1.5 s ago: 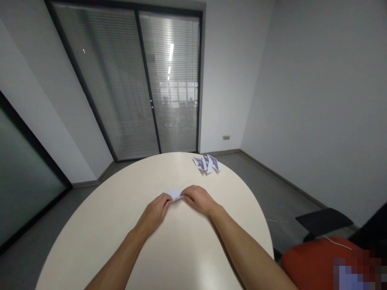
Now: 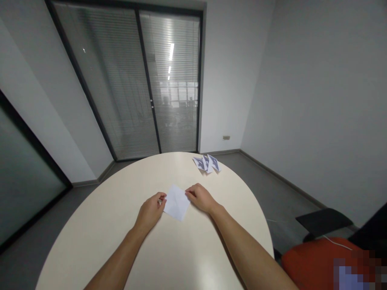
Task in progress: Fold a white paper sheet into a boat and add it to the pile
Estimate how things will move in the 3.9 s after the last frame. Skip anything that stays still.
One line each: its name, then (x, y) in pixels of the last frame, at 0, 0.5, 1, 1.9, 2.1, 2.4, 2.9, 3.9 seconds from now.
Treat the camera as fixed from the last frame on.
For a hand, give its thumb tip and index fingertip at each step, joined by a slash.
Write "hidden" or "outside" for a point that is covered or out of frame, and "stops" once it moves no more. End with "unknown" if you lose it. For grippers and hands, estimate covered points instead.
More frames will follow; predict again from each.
left hand: (164, 200)/(166, 197) (165, 205)/(174, 201) (167, 211)/(177, 206) (171, 207)/(175, 206) (169, 204)/(173, 206) (167, 202)/(171, 196) (166, 204)/(173, 200) (170, 205)/(176, 203)
right hand: (186, 193)/(187, 200) (188, 196)/(183, 196) (192, 202)/(181, 200) (187, 205)/(184, 204) (187, 201)/(186, 206) (188, 197)/(190, 204) (188, 198)/(180, 196) (183, 202)/(180, 198)

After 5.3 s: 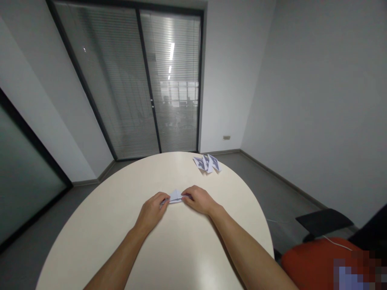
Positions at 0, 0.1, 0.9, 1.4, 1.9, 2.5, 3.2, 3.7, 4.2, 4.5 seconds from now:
white folded paper boat: (176, 197) (176, 196) (178, 196) (176, 200) (174, 200) (175, 199) (176, 200) (179, 204) stops
left hand: (168, 200)/(170, 201) (168, 200)/(171, 201) (169, 201)/(171, 194) (168, 200)/(170, 193) (165, 200)/(168, 198) (171, 203)/(172, 197) (173, 206)/(176, 198) (175, 210)/(178, 201) stops
right hand: (183, 198)/(182, 197) (184, 197)/(182, 196) (185, 189)/(184, 184) (182, 195)/(178, 189) (179, 201)/(176, 201) (179, 206)/(173, 201) (179, 208)/(174, 198) (178, 214)/(174, 201) (179, 216)/(174, 202) (180, 208)/(176, 201)

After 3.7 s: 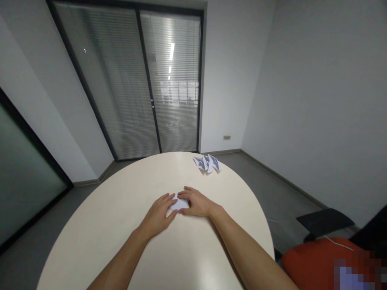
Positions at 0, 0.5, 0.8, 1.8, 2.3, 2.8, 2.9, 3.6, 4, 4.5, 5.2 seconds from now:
white folded paper boat: (179, 204) (179, 205) (179, 203) (177, 198) (177, 198) (175, 198) (175, 197) (174, 196) (172, 187) (173, 193) (178, 200)
left hand: (176, 210)/(178, 201) (176, 210)/(179, 200) (176, 208)/(179, 201) (171, 200)/(174, 189) (172, 198)/(174, 193) (170, 196)/(172, 193) (170, 196)/(173, 195) (162, 191)/(163, 191) (154, 188)/(154, 189) (157, 193)/(156, 195) (175, 208)/(177, 195)
right hand: (178, 214)/(174, 201) (179, 216)/(174, 202) (180, 209)/(177, 201) (178, 209)/(178, 182) (178, 206)/(176, 187) (179, 195)/(177, 195) (179, 194)/(177, 193) (185, 186)/(184, 188) (192, 180)/(192, 181) (192, 184)/(193, 185) (196, 189)/(195, 190)

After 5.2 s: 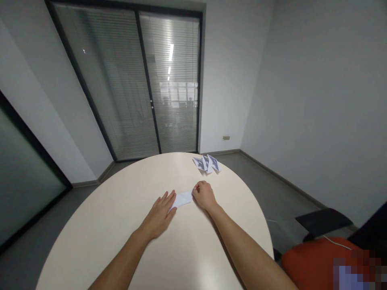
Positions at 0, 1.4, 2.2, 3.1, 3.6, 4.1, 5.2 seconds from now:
white folded paper boat: (178, 200) (178, 202) (177, 200) (184, 177) (183, 163) (184, 161) (194, 167)
left hand: (175, 208)/(177, 195) (171, 206)/(175, 199) (168, 203)/(171, 198) (164, 202)/(165, 191) (160, 200)/(162, 191) (159, 198)/(163, 191) (175, 208)/(174, 196)
right hand: (196, 189)/(195, 190) (185, 205)/(180, 198) (186, 202)/(184, 195) (198, 182)/(193, 180) (189, 170)/(186, 169) (189, 170)/(188, 169) (182, 201)/(182, 191)

